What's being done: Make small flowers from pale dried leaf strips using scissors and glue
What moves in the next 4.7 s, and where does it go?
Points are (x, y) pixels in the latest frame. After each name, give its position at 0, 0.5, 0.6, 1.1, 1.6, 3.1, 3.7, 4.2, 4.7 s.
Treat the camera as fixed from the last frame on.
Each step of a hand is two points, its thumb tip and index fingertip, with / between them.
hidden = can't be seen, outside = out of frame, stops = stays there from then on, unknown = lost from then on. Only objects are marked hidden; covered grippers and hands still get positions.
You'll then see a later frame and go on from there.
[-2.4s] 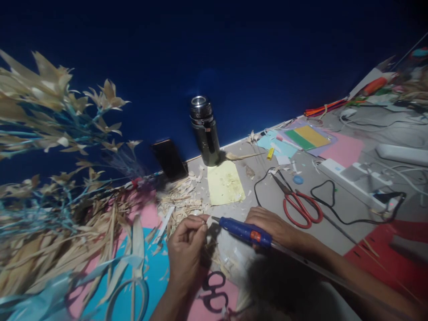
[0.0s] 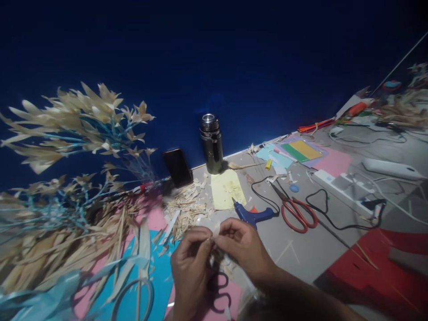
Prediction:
small pale dried leaf flower: (215, 235) (211, 236) (212, 241) (219, 249) (220, 248) (218, 243) (215, 240) (216, 243) (216, 245)
left hand: (210, 236)/(208, 242) (209, 236)/(209, 240) (208, 240)/(213, 244) (214, 250)/(215, 241) (216, 250)/(221, 248) (215, 240)/(215, 249) stops
right hand: (214, 240)/(218, 237) (220, 234)/(225, 233) (224, 234)/(225, 233) (228, 243)/(222, 248) (229, 244)/(223, 252) (219, 241)/(220, 245) (217, 238)/(218, 241) (218, 235)/(221, 239) (223, 237)/(217, 243)

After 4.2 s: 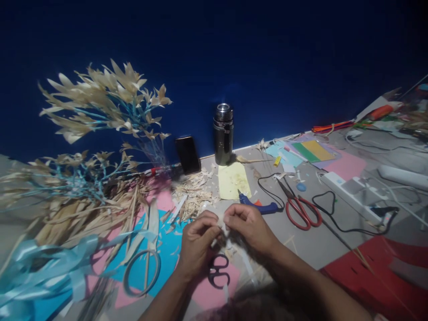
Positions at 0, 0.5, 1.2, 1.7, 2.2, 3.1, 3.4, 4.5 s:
small pale dried leaf flower: (223, 226) (222, 227) (212, 220) (192, 222) (188, 219) (183, 217) (199, 216) (184, 220)
short pale dried leaf strip: hidden hidden hidden hidden hidden (203, 207) (203, 215) (190, 228)
left hand: (221, 225)/(221, 233) (220, 225)/(221, 233) (213, 219)/(212, 224) (194, 224)/(192, 234) (187, 223)/(188, 233) (187, 218)/(185, 220) (205, 221)/(201, 222) (189, 222)/(182, 226)
right hand: (225, 218)/(227, 223) (230, 221)/(224, 226) (235, 199)/(234, 204) (218, 174)/(217, 176) unknown

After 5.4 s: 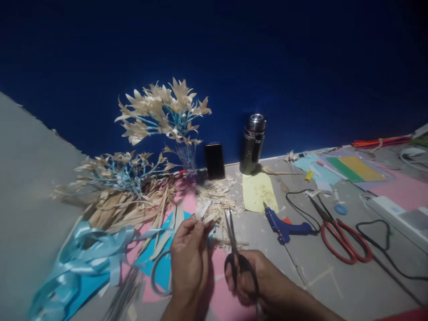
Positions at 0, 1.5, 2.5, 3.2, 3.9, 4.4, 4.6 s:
small black-handled scissors: (235, 252) (237, 247) (247, 266) (232, 255) (232, 249) (233, 249) (236, 246)
small pale dried leaf flower: (200, 215) (210, 219) (211, 226) (211, 220) (217, 224) stops
short pale dried leaf strip: (210, 218) (219, 227) (217, 238) (219, 224) (225, 225) (227, 226) (225, 230)
left hand: (205, 219)/(197, 223) (216, 225)/(208, 229) (216, 233)/(208, 235) (216, 228)/(208, 234) (224, 229)/(212, 233) (228, 229)/(216, 232) (222, 230)/(214, 234)
right hand: (234, 289)/(230, 281) (242, 256)/(233, 273) (247, 296)/(253, 295) (239, 272)/(229, 286) (243, 266)/(224, 280) (239, 268)/(224, 280) (247, 256)/(230, 274)

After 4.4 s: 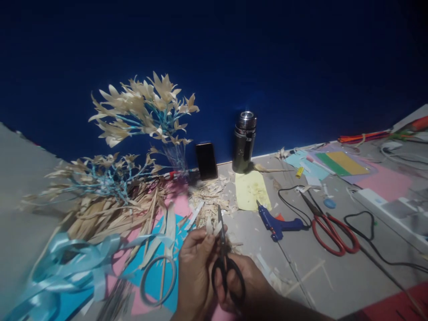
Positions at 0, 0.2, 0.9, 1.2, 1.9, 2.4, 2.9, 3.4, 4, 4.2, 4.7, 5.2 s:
small black-handled scissors: (224, 253) (227, 249) (244, 274) (244, 274) (245, 277) (240, 271) (246, 275) stops
small pale dried leaf flower: (209, 228) (207, 228) (207, 238) (207, 239) (202, 234) (206, 234) (221, 234) (216, 232) (219, 233) (216, 231) (227, 217) (239, 200)
short pale dried leaf strip: (217, 229) (215, 234) (213, 253) (214, 252) (209, 244) (214, 244) (229, 243) (225, 240) (228, 241) (230, 240) (234, 224) (245, 205)
left hand: (218, 234)/(206, 236) (212, 235)/(205, 238) (207, 246)/(199, 249) (209, 246)/(201, 249) (205, 244)/(198, 245) (211, 241)/(203, 245) (225, 243)/(216, 245) (221, 241)/(212, 242) (223, 241)/(216, 243) (223, 239)/(216, 240) (234, 219)/(224, 224) (245, 200)/(239, 203)
right hand: (230, 274)/(216, 286) (239, 260)/(222, 280) (254, 303)/(257, 307) (258, 304)/(258, 305) (254, 300)/(257, 304) (259, 286)/(251, 280) (230, 248)/(233, 246) (239, 244)/(240, 246) (234, 239)/(238, 247) (236, 238)/(238, 249) (290, 232)/(274, 216) (292, 229)/(280, 219)

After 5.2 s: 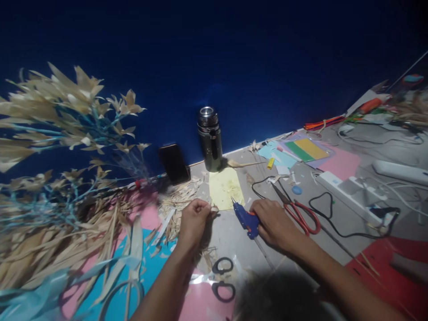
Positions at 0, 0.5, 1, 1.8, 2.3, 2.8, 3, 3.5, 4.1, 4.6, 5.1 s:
small pale dried leaf flower: (209, 205) (204, 200) (207, 203) (208, 204) (208, 205) (205, 202) (208, 206) (232, 235) (230, 229) stops
short pale dried leaf strip: (215, 209) (212, 204) (213, 205) (214, 207) (214, 208) (210, 205) (214, 210) (236, 238) hidden hidden hidden
left hand: (214, 204)/(209, 207) (209, 201)/(203, 204) (210, 201)/(205, 205) (211, 202)/(206, 208) (211, 203)/(206, 207) (209, 202)/(202, 206) (215, 208)/(207, 209) (233, 230)/(230, 228) (235, 237)/(230, 239) (233, 235)/(225, 235) (235, 235)/(224, 236)
right hand: (263, 224)/(252, 216) (250, 223)/(250, 223) (246, 227)/(248, 227) (245, 221)/(256, 229) (247, 219)/(256, 229) (255, 217)/(253, 217) (263, 226)/(250, 218) (236, 234)/(231, 234) (247, 227)/(246, 232) (238, 232)/(242, 236) (238, 231)/(242, 237)

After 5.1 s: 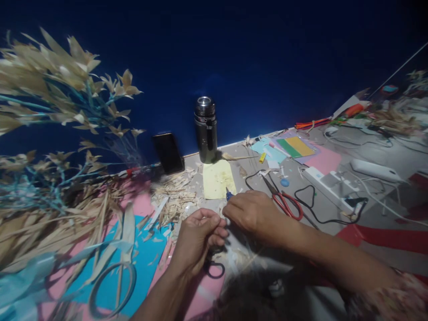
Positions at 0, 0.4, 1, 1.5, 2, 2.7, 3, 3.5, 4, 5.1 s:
small pale dried leaf flower: (223, 213) (224, 216) (218, 211) (218, 210) (216, 211) (216, 214) (217, 216) (212, 221) (215, 222) (210, 234)
left hand: (226, 216)/(216, 219) (229, 220)/(223, 221) (222, 215)/(214, 217) (220, 214)/(213, 217) (219, 214)/(213, 214) (221, 217)/(219, 219) (223, 221)/(216, 222) (223, 227)/(215, 228) (225, 226)/(216, 228) (214, 231)/(212, 237)
right hand: (229, 214)/(232, 220) (229, 213)/(232, 220) (232, 210)/(230, 215) (218, 212)/(224, 215) (217, 211)/(221, 215) (215, 213)/(219, 218) (217, 211)/(218, 216) (220, 217)/(220, 223) (228, 215)/(225, 217) (220, 223)/(216, 220)

